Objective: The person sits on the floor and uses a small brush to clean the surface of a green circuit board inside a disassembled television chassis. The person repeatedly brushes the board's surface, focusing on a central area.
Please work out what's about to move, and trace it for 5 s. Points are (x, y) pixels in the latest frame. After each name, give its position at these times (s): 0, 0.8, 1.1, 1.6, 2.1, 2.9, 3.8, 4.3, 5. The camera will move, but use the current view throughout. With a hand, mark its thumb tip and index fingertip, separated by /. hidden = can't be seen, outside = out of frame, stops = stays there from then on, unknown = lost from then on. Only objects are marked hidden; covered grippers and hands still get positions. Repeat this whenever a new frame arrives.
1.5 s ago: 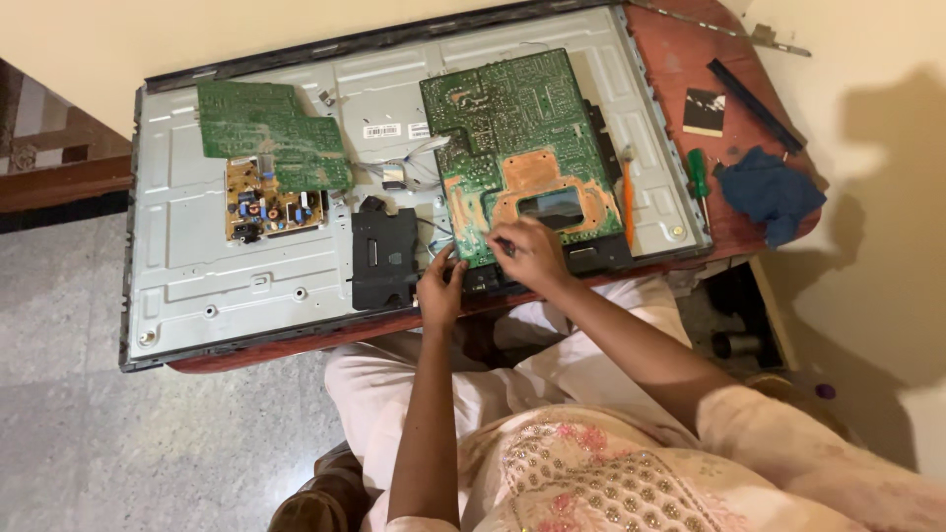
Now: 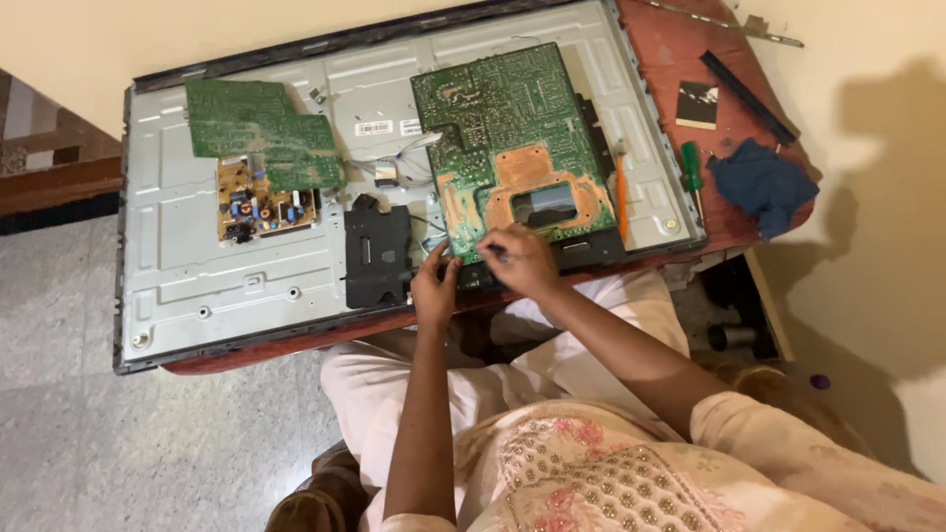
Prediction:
small dark-handled brush: (495, 251) (488, 240) (476, 233) (480, 232) (476, 243) (491, 264) (500, 209) (502, 199) (504, 188)
right hand: (482, 250)/(483, 245) (469, 244)/(470, 241) (462, 234)/(463, 229) (460, 235)/(462, 232) (461, 244)/(465, 241) (478, 263)/(482, 261) (482, 214)/(489, 208) (484, 203)/(487, 202) (481, 190)/(491, 190)

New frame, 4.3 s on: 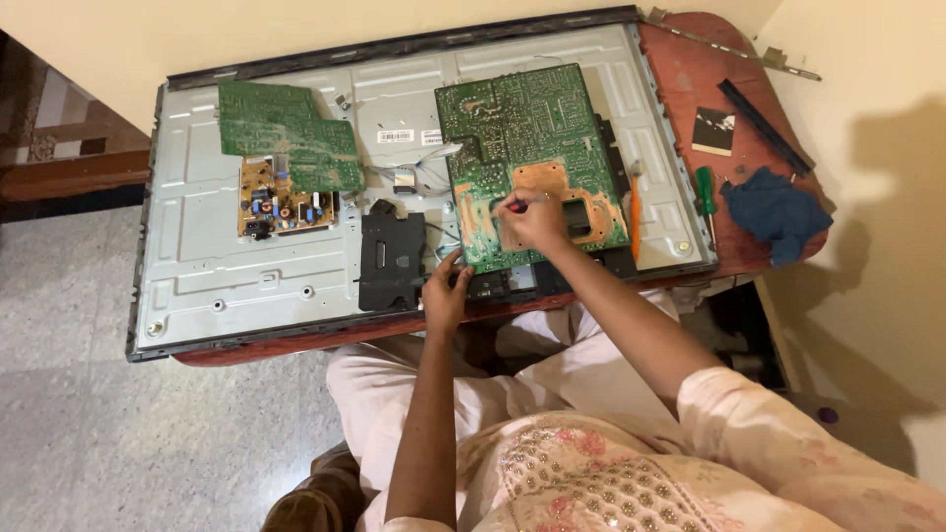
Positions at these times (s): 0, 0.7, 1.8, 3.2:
small dark-handled brush: (516, 207) (518, 196) (519, 190) (521, 187)
right hand: (498, 209)/(501, 209) (495, 197)/(505, 198) (500, 195)/(505, 195) (499, 190)/(504, 191)

